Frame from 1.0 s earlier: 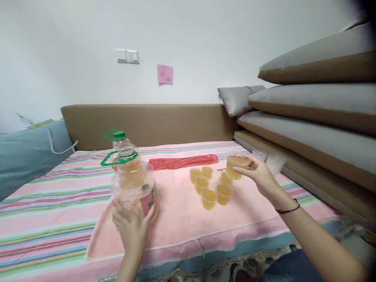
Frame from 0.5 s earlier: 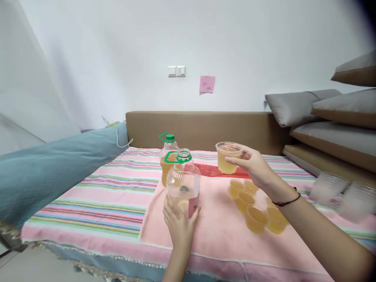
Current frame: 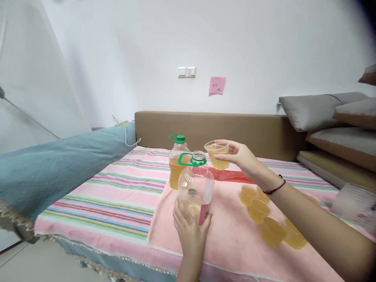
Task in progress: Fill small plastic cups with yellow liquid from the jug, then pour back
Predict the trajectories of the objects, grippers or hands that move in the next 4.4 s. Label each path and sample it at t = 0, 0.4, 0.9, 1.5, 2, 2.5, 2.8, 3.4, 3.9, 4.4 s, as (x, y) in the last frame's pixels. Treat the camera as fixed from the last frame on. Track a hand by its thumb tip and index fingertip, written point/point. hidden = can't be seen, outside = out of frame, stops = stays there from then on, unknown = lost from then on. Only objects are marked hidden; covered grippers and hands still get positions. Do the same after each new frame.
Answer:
small clear plastic cup: (219, 154) (216, 155) (216, 154) (217, 152) (217, 150) (217, 149) (216, 148) (216, 147) (215, 146) (214, 144)
right hand: (214, 157)/(212, 143) (211, 158)/(209, 144) (212, 158)/(208, 144) (211, 157)/(207, 146) (211, 157)/(206, 144) stops

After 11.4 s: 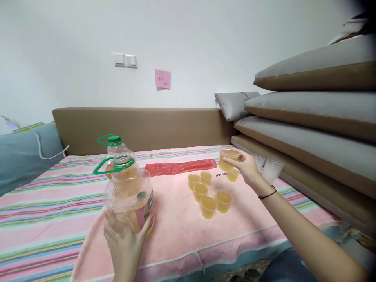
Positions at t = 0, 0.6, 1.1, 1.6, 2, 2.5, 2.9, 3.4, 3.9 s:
small clear plastic cup: (229, 160) (152, 158) (139, 161) (139, 163) (139, 162) (139, 160) (138, 159) (140, 156) (139, 155)
left hand: (153, 215)/(106, 209) (148, 219)/(105, 218) (147, 221)/(107, 219) (144, 223)/(108, 218) (144, 224)/(109, 217) stops
right hand: (222, 159)/(224, 150) (144, 160)/(149, 146) (128, 164)/(133, 150) (128, 167)/(132, 152) stops

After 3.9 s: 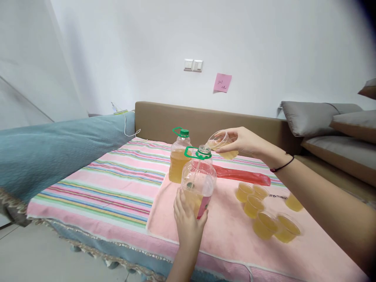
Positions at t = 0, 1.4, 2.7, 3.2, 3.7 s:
small clear plastic cup: (224, 145) (222, 141) (219, 138) (209, 138) (208, 142)
right hand: (216, 151)/(212, 141) (215, 150)/(212, 142) (213, 150)/(212, 140) (211, 145)/(205, 145) (208, 143)/(195, 147)

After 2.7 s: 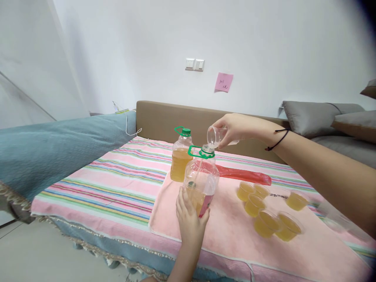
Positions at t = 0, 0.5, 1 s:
small clear plastic cup: (222, 137) (212, 137) (211, 141)
right hand: (216, 148)/(214, 139) (214, 144)/(208, 144) (211, 142)/(198, 146)

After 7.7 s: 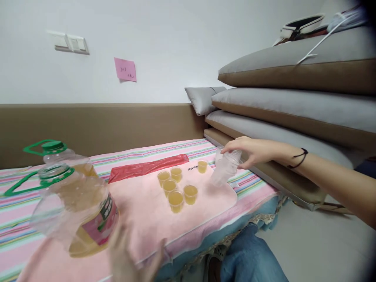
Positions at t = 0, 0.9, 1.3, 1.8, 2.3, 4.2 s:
stack of empty clear plastic cups: (225, 168) (228, 235) (230, 243) (228, 244) (225, 213) (220, 160)
left hand: (176, 237)/(150, 211) (220, 262)/(211, 233) (223, 271)/(216, 239) (224, 269)/(212, 237) (204, 235)/(191, 206) (137, 220)/(137, 218)
right hand: (239, 168)/(221, 157) (268, 237)/(222, 206) (272, 252)/(222, 216) (270, 265)/(217, 214) (256, 214)/(221, 181) (199, 168)/(202, 163)

